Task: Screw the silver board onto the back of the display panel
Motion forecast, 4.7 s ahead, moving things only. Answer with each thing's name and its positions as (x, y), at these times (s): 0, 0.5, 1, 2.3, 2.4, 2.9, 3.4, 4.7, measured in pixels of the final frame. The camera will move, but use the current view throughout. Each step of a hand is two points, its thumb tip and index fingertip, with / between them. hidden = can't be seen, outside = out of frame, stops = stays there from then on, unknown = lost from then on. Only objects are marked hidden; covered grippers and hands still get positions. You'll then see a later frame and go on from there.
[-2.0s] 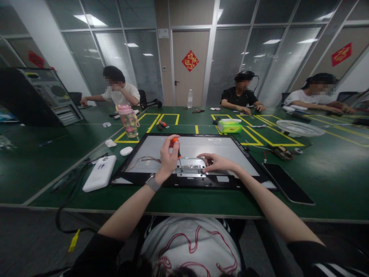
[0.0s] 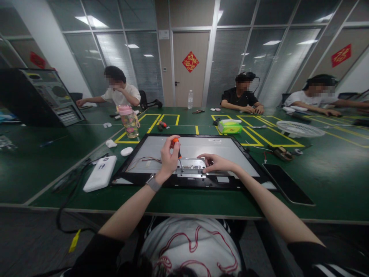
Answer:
left hand: (178, 142)/(179, 138) (178, 142)/(180, 138) (178, 143)/(180, 138) (178, 143)/(180, 138) (178, 143)/(180, 138) (175, 142)/(179, 137) (175, 142)/(179, 138) (170, 140)/(176, 138)

